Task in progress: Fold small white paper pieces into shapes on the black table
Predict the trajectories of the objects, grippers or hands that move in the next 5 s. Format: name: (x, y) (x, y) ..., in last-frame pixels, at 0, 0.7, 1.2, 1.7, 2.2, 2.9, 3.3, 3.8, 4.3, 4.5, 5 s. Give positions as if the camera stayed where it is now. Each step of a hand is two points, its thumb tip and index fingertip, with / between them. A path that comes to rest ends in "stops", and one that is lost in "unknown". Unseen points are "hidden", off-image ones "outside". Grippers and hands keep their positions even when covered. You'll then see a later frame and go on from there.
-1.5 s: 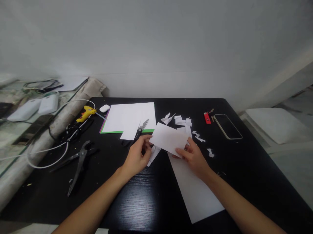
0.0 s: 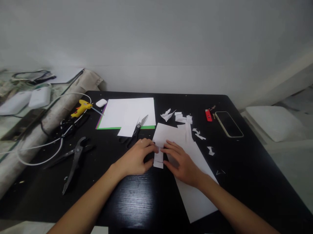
small creased white paper piece: (158, 156) (163, 150) (162, 148) (163, 151) (163, 153) stops
left hand: (151, 160)/(159, 154) (158, 159)/(161, 143) (158, 153)/(160, 151) (158, 155)/(160, 151) (158, 154)/(159, 149) (157, 154)/(158, 148) (157, 154)/(159, 148) (158, 157)/(164, 148) (160, 156)/(160, 155) (160, 156)/(159, 149) (159, 154)/(159, 149)
right hand: (165, 161)/(159, 151) (174, 148)/(172, 141) (174, 148)/(176, 135) (172, 149)/(173, 143) (175, 146)/(168, 146) (169, 153)/(171, 148) (169, 153)/(170, 149) (168, 154)/(170, 149) stops

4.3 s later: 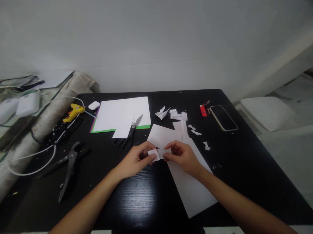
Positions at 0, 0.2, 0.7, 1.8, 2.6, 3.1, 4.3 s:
small creased white paper piece: (159, 154) (159, 154) (159, 153) (159, 153) (158, 150) (158, 150) (145, 149)
left hand: (156, 155)/(156, 154) (156, 155)/(155, 149) (155, 154)/(155, 148) (155, 157)/(157, 146) (151, 149)/(154, 139) (153, 149)/(153, 141) (132, 134)/(132, 128)
right hand: (163, 155)/(166, 150) (163, 156)/(165, 150) (163, 155)/(165, 149) (163, 153)/(164, 149) (163, 155)/(165, 155) (163, 157)/(163, 146) (170, 145)/(171, 145)

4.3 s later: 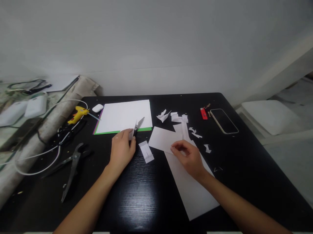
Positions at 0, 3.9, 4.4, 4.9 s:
oblong white paper piece: hidden (179, 134) (174, 138) (173, 138)
right hand: (171, 147)/(172, 148) (183, 137)/(188, 121) (177, 144)/(181, 125) (177, 141)/(181, 128)

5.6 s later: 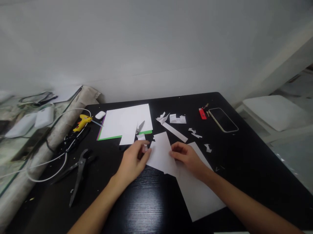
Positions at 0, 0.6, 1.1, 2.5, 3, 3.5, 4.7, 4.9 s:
oblong white paper piece: (165, 152) (162, 163) (161, 168) (166, 160) (166, 161) stops
left hand: (149, 149)/(149, 144) (161, 157)/(158, 155) (156, 156)/(161, 159) (161, 161)/(162, 153) (161, 161)/(162, 154) (162, 163)/(162, 155) (160, 159)/(160, 155) (160, 159)/(160, 155)
right hand: (168, 153)/(170, 152) (163, 159)/(164, 156) (169, 155)/(165, 156) (165, 159)/(162, 155) stops

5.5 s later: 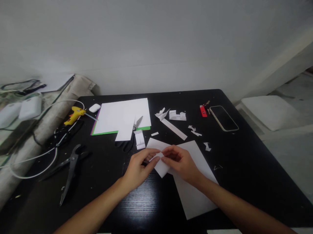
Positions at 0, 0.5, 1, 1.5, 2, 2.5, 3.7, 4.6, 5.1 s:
oblong white paper piece: (162, 165) (158, 166) (154, 162) (153, 164) (152, 167) (151, 168) (156, 162) (156, 165) (158, 166)
left hand: (158, 158)/(160, 152) (158, 157)/(159, 152) (161, 157)/(160, 159) (160, 159)/(159, 163) (161, 163)/(158, 166) (160, 164)/(159, 166) (156, 154)/(154, 156) (155, 156)/(155, 154) (156, 158)/(157, 157)
right hand: (161, 159)/(162, 154) (161, 158)/(161, 153) (161, 159)/(163, 157) (160, 163)/(162, 160) (160, 168)/(161, 164) (160, 168)/(161, 164) (163, 159)/(165, 162) stops

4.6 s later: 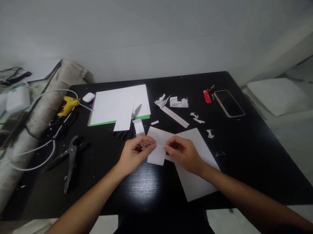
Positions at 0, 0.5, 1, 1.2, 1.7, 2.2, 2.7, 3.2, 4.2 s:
oblong white paper piece: (157, 154) (159, 154) (160, 154) (160, 156) (159, 157) (160, 142) (160, 142) (154, 163) (153, 159)
left hand: (155, 145)/(155, 143) (156, 147)/(157, 146) (156, 146)/(157, 145) (157, 147)/(157, 147) (159, 148)/(158, 151) (153, 141)/(151, 144) (152, 140)/(151, 143) (162, 152)/(159, 155) (158, 144)/(154, 150)
right hand: (165, 147)/(167, 150) (164, 146)/(167, 149) (161, 147)/(162, 149) (160, 150)/(162, 151) (160, 152)/(163, 155) (166, 137)/(168, 139) (165, 139)/(166, 141) (157, 157)/(160, 159) (158, 153)/(161, 157)

